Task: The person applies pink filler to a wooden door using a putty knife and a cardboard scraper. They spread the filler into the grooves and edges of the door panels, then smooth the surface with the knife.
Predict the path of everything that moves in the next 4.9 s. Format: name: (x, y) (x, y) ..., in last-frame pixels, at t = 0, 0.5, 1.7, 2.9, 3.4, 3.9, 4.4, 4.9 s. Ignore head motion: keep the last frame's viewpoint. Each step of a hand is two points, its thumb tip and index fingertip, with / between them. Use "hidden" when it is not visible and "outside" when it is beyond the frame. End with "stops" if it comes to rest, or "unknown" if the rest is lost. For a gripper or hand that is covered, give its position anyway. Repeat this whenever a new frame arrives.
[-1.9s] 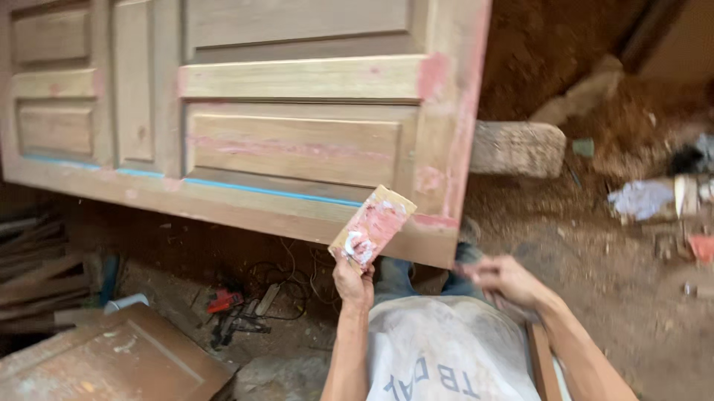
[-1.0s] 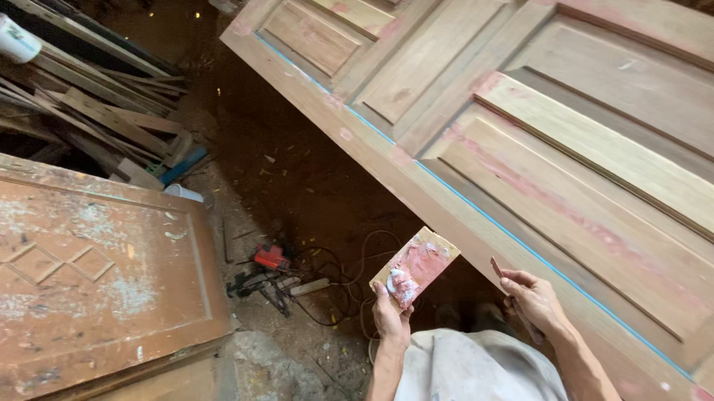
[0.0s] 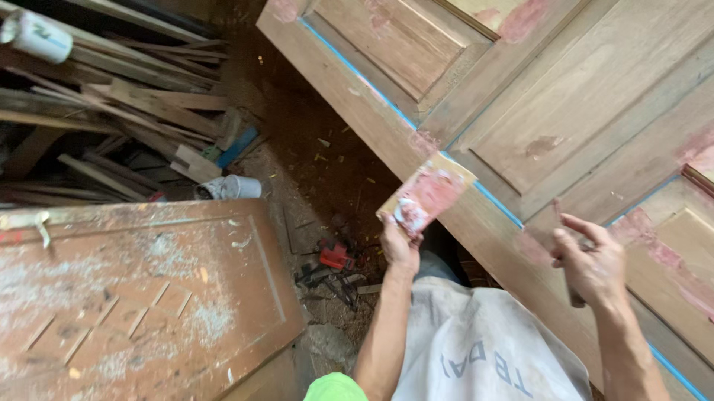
cardboard palette with pink and white filler: (426, 195) (377, 123) (409, 109) (400, 96) (409, 96) (444, 132) (469, 158) (431, 133)
putty knife with dark handle: (567, 254) (432, 184) (412, 185) (383, 165) (399, 176) (547, 312) (553, 323) (549, 234)
left hand: (381, 213)/(404, 209) (337, 127)/(355, 130) (377, 84)/(393, 105) (374, 68)/(386, 87) (382, 71)/(394, 86) (418, 98)/(431, 117) (438, 128)/(451, 146) (387, 124)/(406, 132)
right hand: (555, 233)/(560, 221) (426, 188)/(438, 169) (415, 177)/(422, 172) (397, 157)/(400, 157) (397, 169)/(397, 170) (549, 302)/(568, 290) (575, 306)/(571, 314) (559, 210)/(561, 203)

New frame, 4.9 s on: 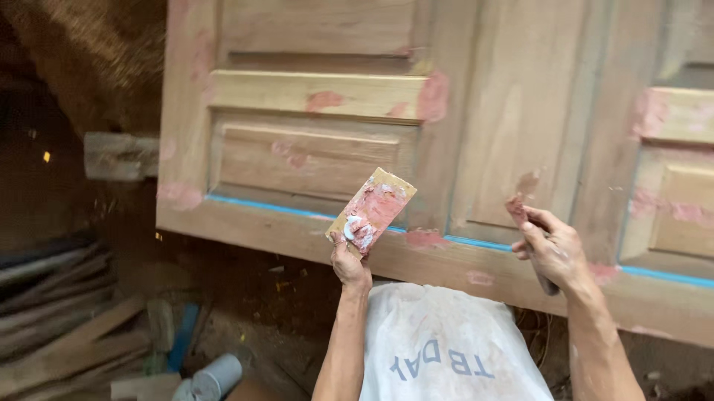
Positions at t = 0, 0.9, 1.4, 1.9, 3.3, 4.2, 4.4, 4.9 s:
cardboard palette with pink and white filler: (371, 211) (326, 203) (327, 200) (337, 173) (348, 144) (337, 160) (340, 170) (339, 163)
putty knife with dark handle: (532, 246) (476, 127) (460, 140) (442, 113) (361, 186) (404, 154) (412, 140) (416, 133)
left hand: (331, 233)/(349, 222) (286, 219)/(307, 210) (287, 215)/(312, 210) (298, 177)/(321, 183) (307, 144)/(327, 162) (301, 159)/(320, 167) (304, 167)/(314, 185) (303, 160)/(315, 183)
right hand: (525, 223)/(519, 210) (472, 133)/(467, 114) (446, 120)/(451, 127) (432, 101)/(432, 84) (364, 183)/(360, 166) (391, 141)/(395, 126) (407, 129)/(415, 112) (416, 113)/(422, 108)

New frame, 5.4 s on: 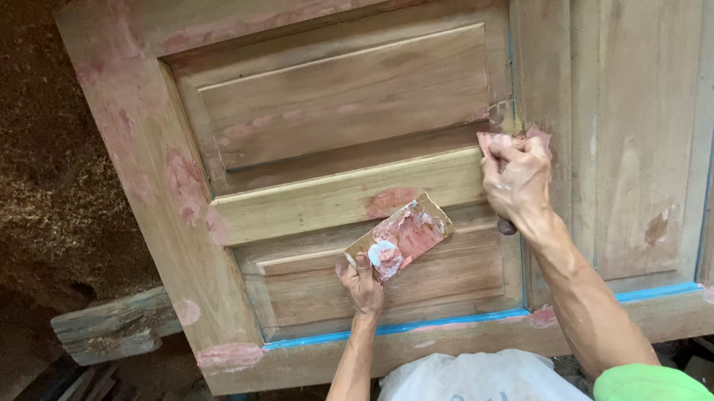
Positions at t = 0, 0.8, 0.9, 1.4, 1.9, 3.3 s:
cardboard palette with pink and white filler: (399, 237) (403, 238) (400, 238) (396, 221) (411, 229) (323, 340)
putty knife with dark handle: (496, 182) (466, 184) (463, 177) (449, 179) (426, 153) (448, 339)
left hand: (363, 257)/(378, 266) (367, 260)/(387, 260) (363, 255)/(386, 254) (362, 242)/(376, 224) (374, 242)/(382, 232) (304, 383)/(326, 362)
right hand: (483, 158)/(489, 146) (449, 150)/(453, 147) (443, 155)/(447, 145) (442, 161)/(439, 156) (422, 142)/(420, 136) (426, 330)/(423, 311)

